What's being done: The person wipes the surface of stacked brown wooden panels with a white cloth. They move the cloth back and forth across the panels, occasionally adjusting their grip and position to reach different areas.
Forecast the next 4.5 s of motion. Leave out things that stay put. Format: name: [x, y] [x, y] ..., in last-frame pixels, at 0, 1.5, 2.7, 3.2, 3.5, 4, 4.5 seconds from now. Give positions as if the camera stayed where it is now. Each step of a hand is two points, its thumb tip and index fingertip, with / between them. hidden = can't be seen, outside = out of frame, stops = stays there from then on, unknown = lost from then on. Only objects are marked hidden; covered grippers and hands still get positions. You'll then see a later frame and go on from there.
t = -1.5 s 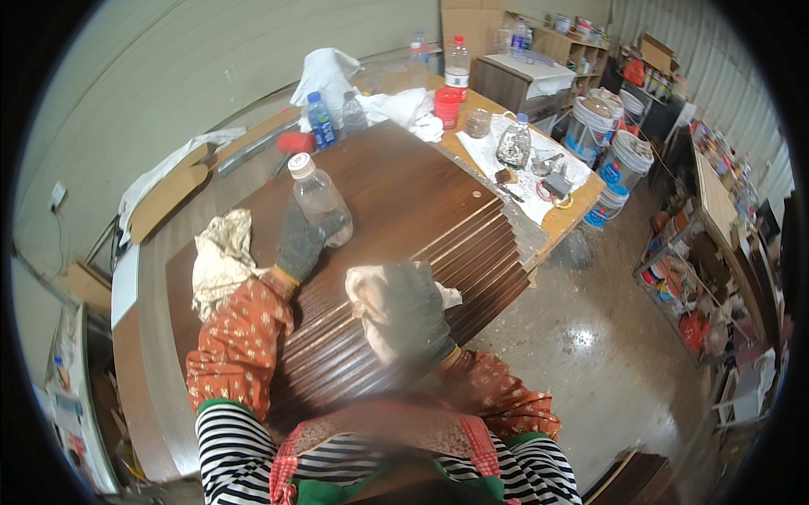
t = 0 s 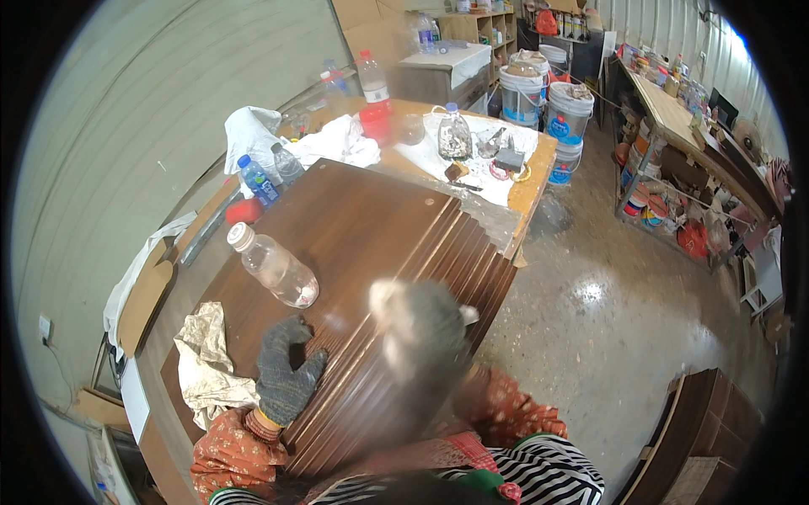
stained white cloth: [394, 309] [404, 328] [428, 331] [438, 328] [486, 249] [492, 235] [493, 234]
left hand: [316, 356]/[301, 332] [326, 360]/[325, 342] stops
right hand: [389, 308]/[411, 279] [421, 310]/[430, 295] [436, 311]/[446, 291] [446, 313]/[455, 296] [476, 268]/[485, 258] [488, 247]/[499, 244] [482, 250]/[495, 251]

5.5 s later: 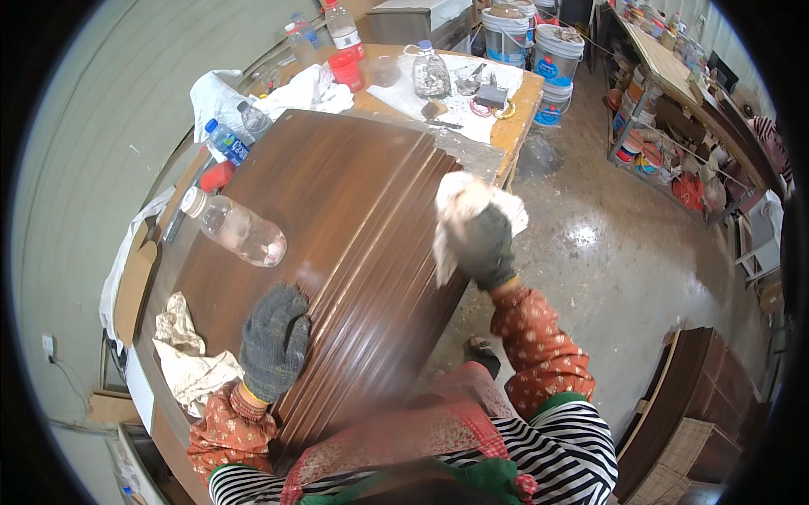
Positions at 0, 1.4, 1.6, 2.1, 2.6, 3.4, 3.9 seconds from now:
stained white cloth: [463, 207] [381, 358] [355, 383] [469, 211] [475, 211] [468, 300] [423, 363]
left hand: [301, 323]/[300, 305] [398, 367]/[366, 371] [365, 376]/[335, 382] [476, 221]/[456, 215] [476, 227]/[453, 223] [456, 246]/[428, 254] [424, 301]/[397, 328]
right hand: [447, 226]/[455, 203] [467, 228]/[440, 203] [421, 140]/[406, 122] [359, 186]/[332, 176] [359, 193]/[332, 186] stops

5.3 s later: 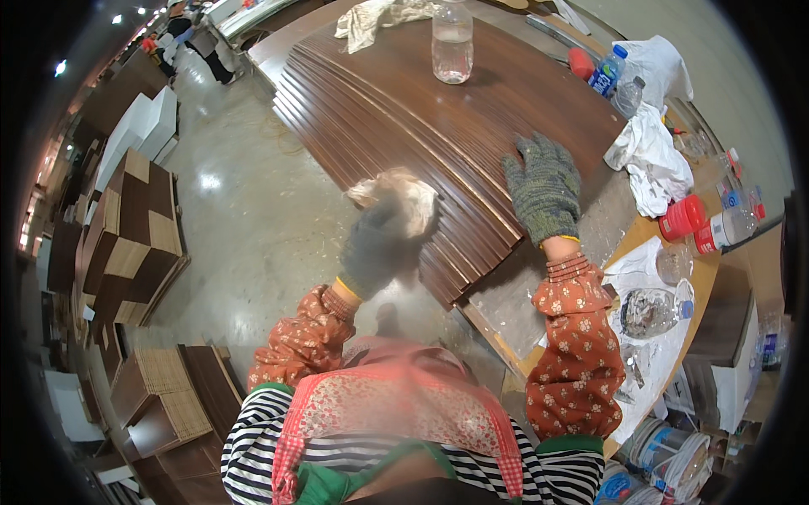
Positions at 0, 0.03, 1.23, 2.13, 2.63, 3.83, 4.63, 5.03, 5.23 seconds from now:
stained white cloth: [404, 197] [407, 198] [443, 247] [394, 212] [386, 202] [313, 199] [283, 165] [290, 191] [290, 187]
clear plastic bottle with white cap: [453, 39] [453, 39] [453, 39] [453, 39] [453, 39] [453, 35] [326, 148] [315, 197] [327, 201]
left hand: [400, 235]/[394, 206] [405, 238]/[404, 208] [443, 292]/[438, 254] [417, 257]/[415, 231] [413, 251]/[411, 218] [297, 206]/[325, 193] [269, 173]/[296, 147] [291, 206]/[302, 166] [299, 205]/[297, 158]
right hand: [509, 161]/[523, 139] [509, 161]/[523, 139] [499, 158]/[512, 134] [496, 160]/[509, 134] [499, 159]/[512, 134] [440, 53]/[504, 25] [331, 185]/[341, 135] [301, 228]/[316, 193] [308, 230]/[326, 199]

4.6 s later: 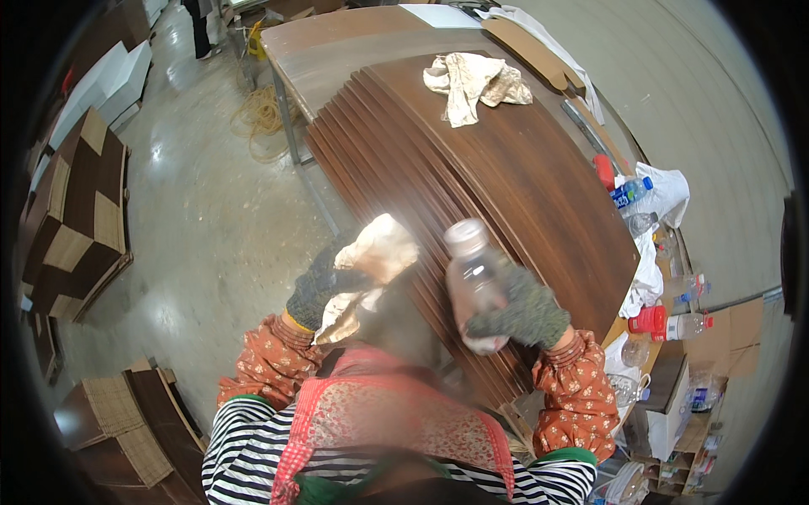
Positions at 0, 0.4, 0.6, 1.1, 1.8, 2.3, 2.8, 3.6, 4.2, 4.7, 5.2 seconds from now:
stained white cloth: [374, 263] [373, 292] [381, 293] [398, 259] [470, 305] [478, 313] [462, 289] [528, 348] [520, 339] [487, 327] [457, 283]
clear plastic bottle with white cap: [475, 288] [440, 328] [443, 328] [502, 258] [600, 227] [591, 224] stops
left hand: [368, 279]/[382, 235] [381, 316]/[386, 261] [391, 316]/[393, 258] [418, 237]/[434, 221] [463, 323]/[470, 299] [473, 346]/[488, 316] [457, 303]/[461, 281] [516, 365]/[534, 350] [501, 355]/[525, 335] [478, 351]/[490, 327] [457, 315]/[470, 286]
right hand: [463, 322]/[464, 255] [426, 363]/[410, 305] [427, 360]/[415, 308] [482, 281]/[501, 217] [571, 229]/[612, 202] [560, 280]/[602, 249] [558, 276]/[591, 244] [556, 282]/[586, 250] stops

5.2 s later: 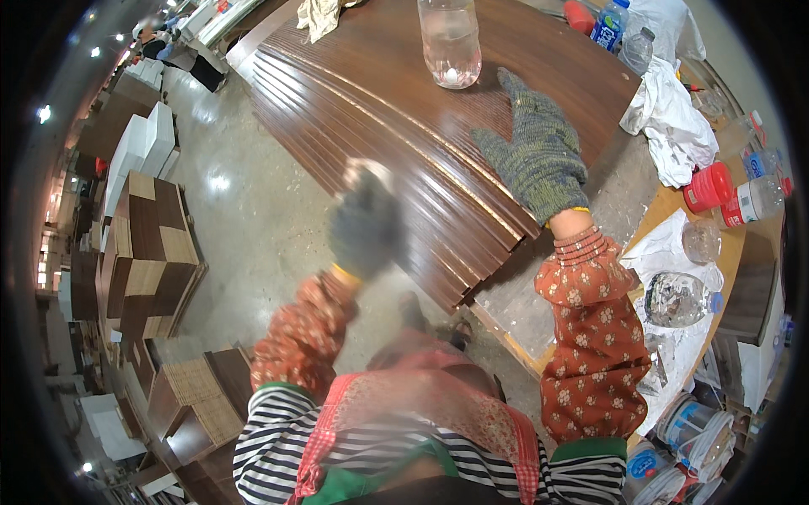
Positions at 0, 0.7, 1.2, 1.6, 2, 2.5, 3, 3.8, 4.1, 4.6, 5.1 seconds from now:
stained white cloth: [365, 173] [487, 281] [474, 234] [353, 128] [330, 116] [468, 246] [442, 213] [482, 207] [342, 100] [397, 108] [402, 110]
left hand: [386, 209]/[382, 172] [481, 307]/[486, 289] [467, 264]/[477, 244] [369, 164]/[370, 125] [351, 137]/[342, 110] [453, 278]/[476, 259] [443, 240]/[448, 219] [454, 236]/[472, 205] [357, 121]/[358, 97] [403, 144]/[411, 99] [397, 151]/[402, 108]
right hand: [478, 131]/[506, 72] [474, 124]/[508, 74] [475, 124]/[508, 76] [480, 125]/[507, 78] [487, 132]/[513, 83] [500, 129]/[530, 87] [522, 119]/[550, 93] [519, 131]/[530, 102] [520, 130]/[531, 102] [536, 130]/[543, 108] [543, 141]/[541, 110]

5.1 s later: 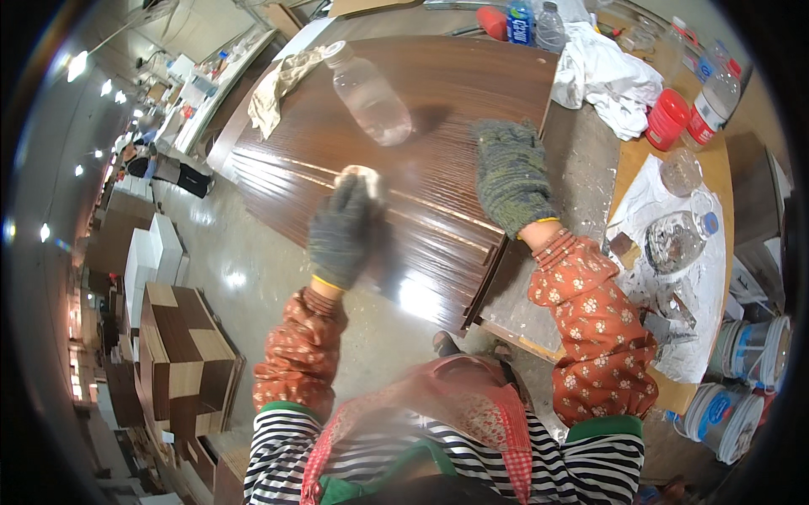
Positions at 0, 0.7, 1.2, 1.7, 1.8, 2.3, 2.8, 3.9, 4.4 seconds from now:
stained white cloth: [362, 178] [294, 163] [358, 175] [275, 158] [315, 172] [361, 290] [303, 312] [308, 256] [292, 290]
clear plastic bottle with white cap: [370, 96] [370, 96] [370, 96] [370, 96] [370, 96] [370, 96] [375, 94] [283, 256] [278, 286]
left hand: [369, 214]/[360, 177] [307, 185]/[295, 156] [356, 204]/[348, 178] [291, 174]/[280, 154] [334, 207]/[323, 177] [353, 293]/[354, 277] [283, 320]/[301, 293] [306, 258]/[303, 240] [286, 282]/[289, 259]
right hand: [488, 157]/[476, 131] [497, 151]/[486, 132] [504, 148]/[492, 132] [518, 145]/[510, 128] [520, 145]/[510, 126] [507, 139]/[501, 111] [401, 102]/[433, 46] [340, 281]/[356, 224] [308, 301]/[320, 271]

